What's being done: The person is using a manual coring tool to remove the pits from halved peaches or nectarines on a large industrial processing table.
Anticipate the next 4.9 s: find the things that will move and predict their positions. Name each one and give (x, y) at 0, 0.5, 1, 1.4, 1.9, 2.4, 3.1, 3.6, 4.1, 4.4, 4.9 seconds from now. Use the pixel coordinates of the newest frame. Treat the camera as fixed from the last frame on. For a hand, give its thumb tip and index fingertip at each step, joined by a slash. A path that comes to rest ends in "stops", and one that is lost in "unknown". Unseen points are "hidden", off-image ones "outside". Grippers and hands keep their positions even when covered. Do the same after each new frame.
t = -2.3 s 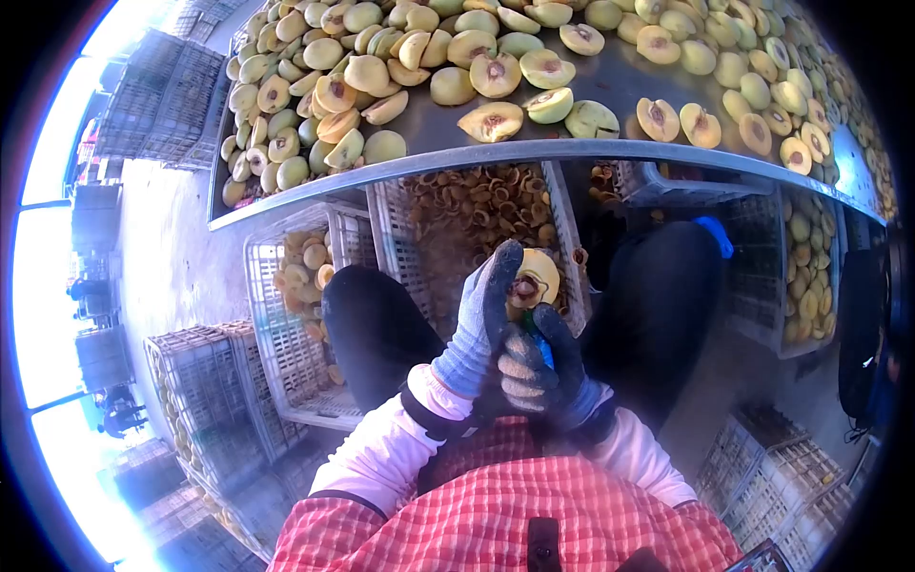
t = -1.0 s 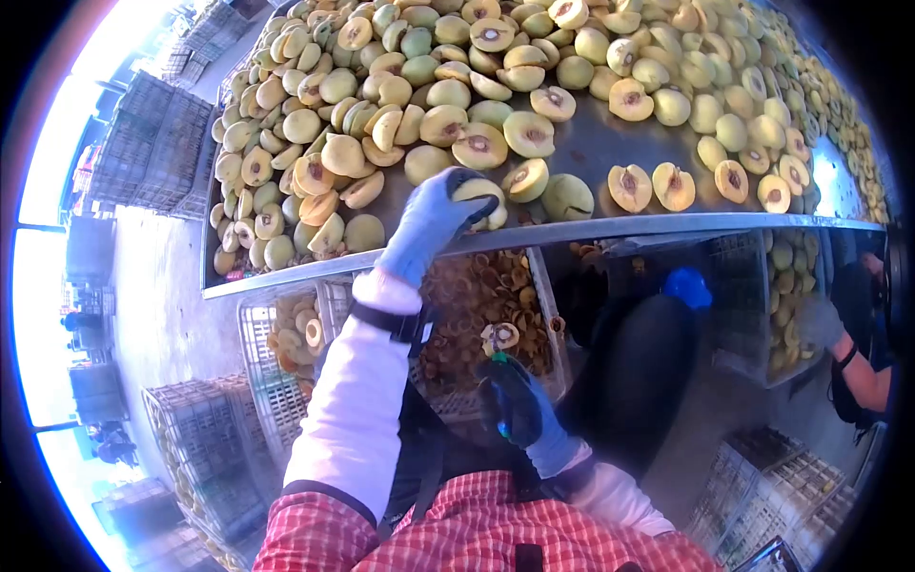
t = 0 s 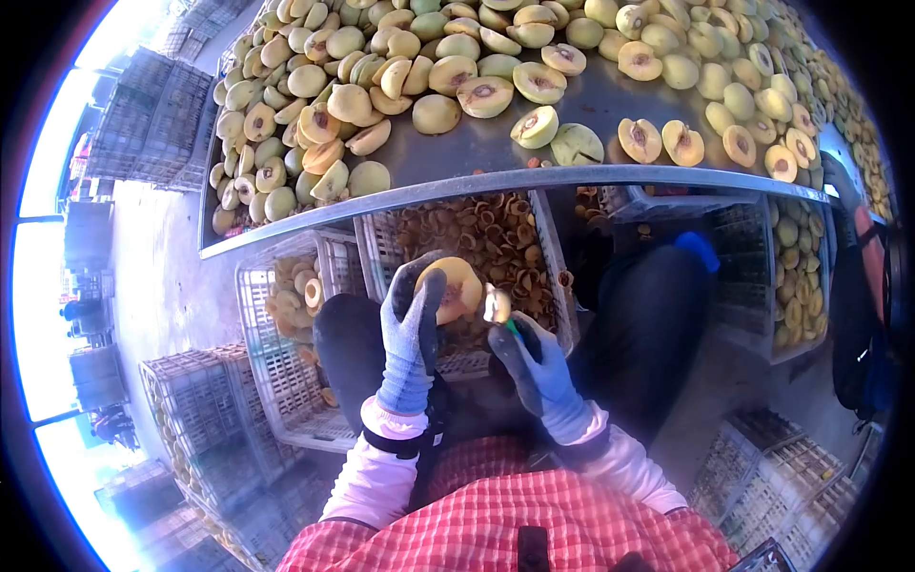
coring tool with green and blue handle: (509, 325) (493, 335) (506, 334) (511, 355) (502, 342) (496, 308) (531, 307) (514, 326) (510, 349) (508, 363) (500, 356)
yellow peach half: (450, 289) (468, 304) (497, 301) (514, 315) (275, 302) hidden hidden hidden hidden hidden hidden
pale yellow-green peach half: (330, 182) (330, 182) (330, 182) (330, 182) (330, 182) (364, 164) (478, 296) (488, 299) (497, 300) (489, 312) (482, 310)
round pale green peach half: (369, 179) (369, 179) (369, 179) (369, 179) (369, 179) (412, 163) (443, 160) stops
left hand: (431, 271)/(444, 260) (456, 291)/(458, 270) (472, 289)/(480, 271) (495, 289)/(513, 282) (279, 307)/(263, 300) (382, 175)/(358, 154) (461, 276)/(480, 265) (486, 292)/(476, 260) (508, 306)/(506, 269) (504, 319)/(507, 276) (492, 296)/(502, 281)
right hand: (502, 327)/(489, 321) (480, 346)/(487, 338) (495, 349)/(500, 329) (521, 340)/(505, 381) (512, 331)/(490, 368) (497, 316)/(483, 337) (515, 320)/(517, 306) (501, 343)/(499, 337) (518, 331)/(502, 373) (510, 337)/(507, 376) (508, 338)/(504, 370)

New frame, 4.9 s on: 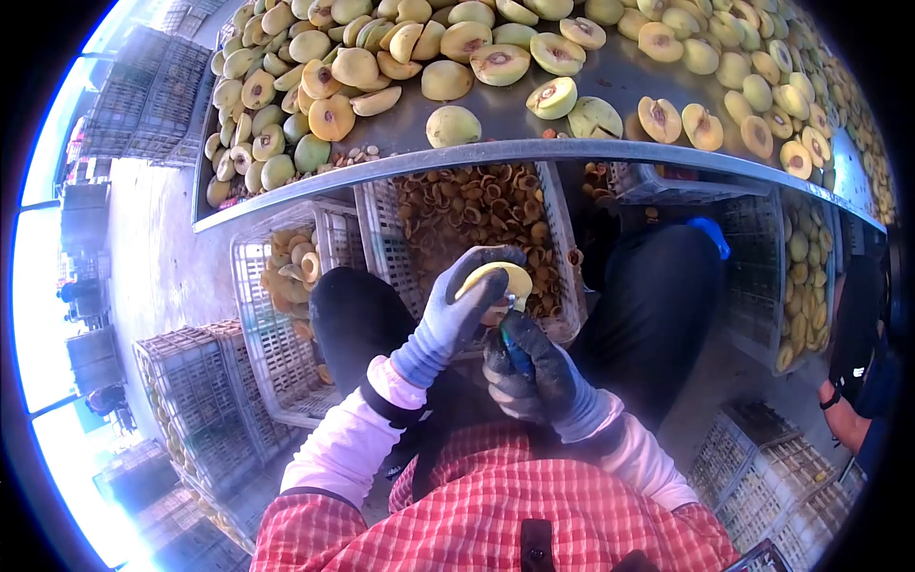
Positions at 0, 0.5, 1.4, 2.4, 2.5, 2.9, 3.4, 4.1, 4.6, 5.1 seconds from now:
coring tool with green and blue handle: (510, 336) (521, 345) (517, 345) (519, 353) (509, 351) (533, 303) (526, 291) (525, 301) (520, 340) (559, 322)
pale yellow-green peach half: (495, 286) (504, 289) (508, 293) (523, 285) (518, 297) (391, 273) hidden hidden hidden hidden
round pale green peach half: (453, 127) (453, 127) (453, 127) (453, 127) (453, 127) (453, 127) (462, 119) (511, 267) (511, 278) (501, 282)
left hand: (506, 271)/(516, 256) (527, 294)/(517, 258) (523, 281)/(524, 275) (503, 263)/(523, 266) (489, 288)/(505, 258) (362, 270)/(360, 254) (476, 126)/(435, 101) (489, 254)/(513, 222) (528, 273)/(526, 247) (510, 296)/(486, 257)
right hand: (518, 317)/(515, 351) (525, 318)/(520, 366) (524, 325)/(513, 368) (527, 365)/(513, 385) (504, 369)/(495, 379) (542, 307)/(522, 333) (524, 301)/(506, 312) (512, 310)/(512, 297) (523, 321)/(506, 357) (572, 308)/(555, 357)

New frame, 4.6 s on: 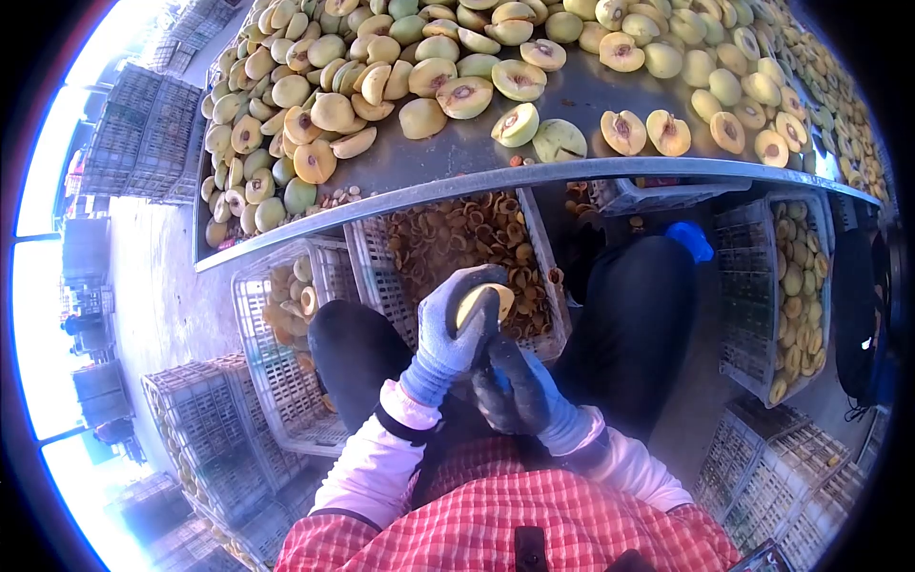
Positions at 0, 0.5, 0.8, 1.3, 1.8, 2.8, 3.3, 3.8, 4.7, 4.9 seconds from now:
coring tool with green and blue handle: (495, 360) (528, 341) (496, 344) (486, 315) (486, 330) (497, 319) (510, 322) (511, 355) (502, 340) (481, 345)
round pale green peach half: (485, 303) (480, 307) (270, 296) hidden hidden hidden hidden hidden hidden hidden
yellow peach half: hidden hidden hidden hidden hidden (477, 281) (493, 295) (497, 303) (354, 304) (279, 280)
large yellow peach half: (333, 113) (333, 113) (333, 113) (333, 113) (381, 171) stops
left hand: (496, 298)/(495, 274) (486, 319)/(463, 285) (284, 288)/(253, 282) (367, 68)/(343, 54) (393, 132)/(384, 103) (457, 266)/(470, 253) (477, 284)/(491, 269) (501, 300)/(505, 264) (325, 288)/(339, 277) (305, 270)/(269, 261)
right hand: (495, 342)/(484, 376) (541, 326)/(525, 374) (507, 330)/(484, 369) (491, 310)/(467, 339) (488, 317)/(471, 349) (491, 329)/(501, 320) (501, 346)/(500, 333) (522, 327)/(504, 375) (515, 324)/(495, 367) (495, 330)/(472, 372)

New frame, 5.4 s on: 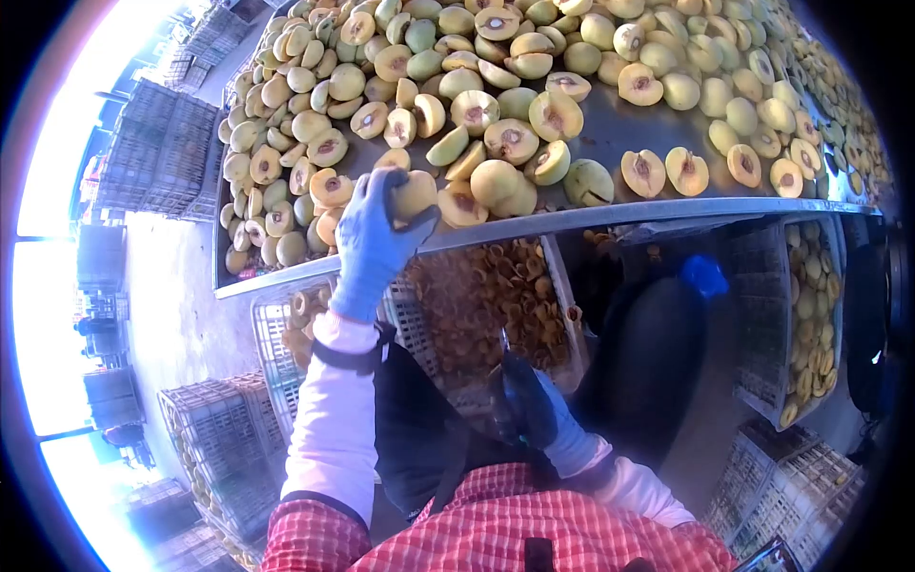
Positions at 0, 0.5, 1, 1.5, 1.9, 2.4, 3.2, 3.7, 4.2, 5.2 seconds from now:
coring tool with green and blue handle: (506, 355) (520, 351) (536, 347) (514, 381) (527, 377) (535, 377) (530, 404) (515, 362) (545, 350) (523, 348)
large yellow peach half: (412, 196) (525, 331) (477, 342) (499, 352) (513, 346) (519, 346) (521, 347) (463, 369) (404, 384) hidden
orange-yellow peach half: (462, 204) (462, 204) (462, 204) (462, 204) (462, 204) (462, 204) (462, 204) (462, 204) (462, 204) (503, 313)
left hand: (435, 215)/(403, 184) (487, 371)/(491, 345) (464, 327)/(466, 318) (471, 353)/(472, 336) (489, 339)/(501, 316) (497, 351)/(501, 319) (505, 346)/(508, 328) (452, 368)/(449, 339) (381, 384)/(377, 364) (505, 292)/(495, 274)
right hand: (516, 360)/(494, 388) (551, 342)/(523, 348) (520, 364)/(516, 357) (503, 400)/(505, 376) (519, 394)/(515, 374) (522, 391)/(525, 362) (543, 380)/(524, 429) (492, 382)/(500, 362) (514, 368)/(514, 364) (514, 359)/(513, 347)

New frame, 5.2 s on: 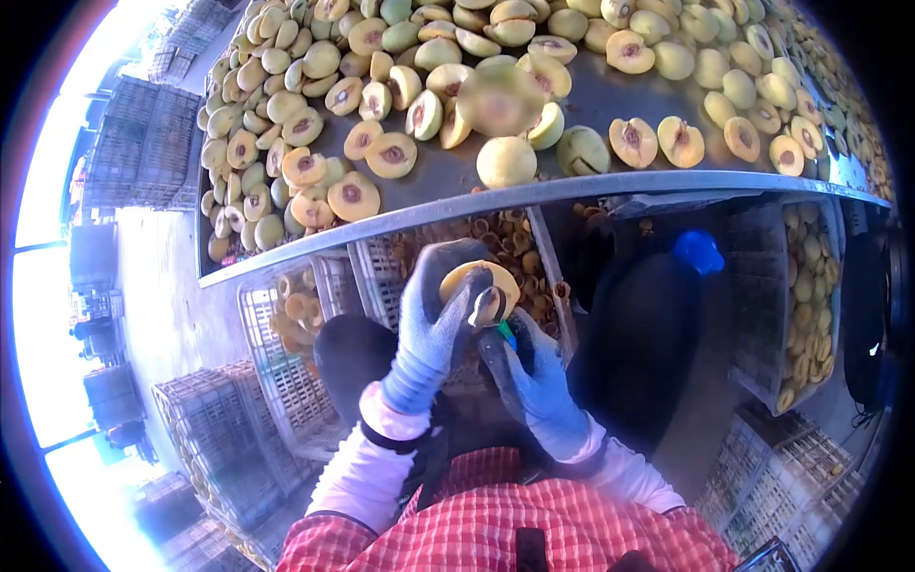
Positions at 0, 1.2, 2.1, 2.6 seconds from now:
coring tool with green and blue handle: (503, 329) (486, 356) (509, 333) (511, 356)
orange-yellow peach half: (479, 292) (288, 315) hidden hidden
yellow peach half with red center: (392, 154) (392, 154) (486, 306) (504, 322)
left hand: (479, 269)/(470, 250) (301, 300)/(280, 292) (466, 290)/(479, 263) (487, 310)/(495, 286)
right hand: (493, 341)/(493, 328) (500, 349)/(467, 372) (497, 346)/(500, 332) (493, 381)/(498, 356)

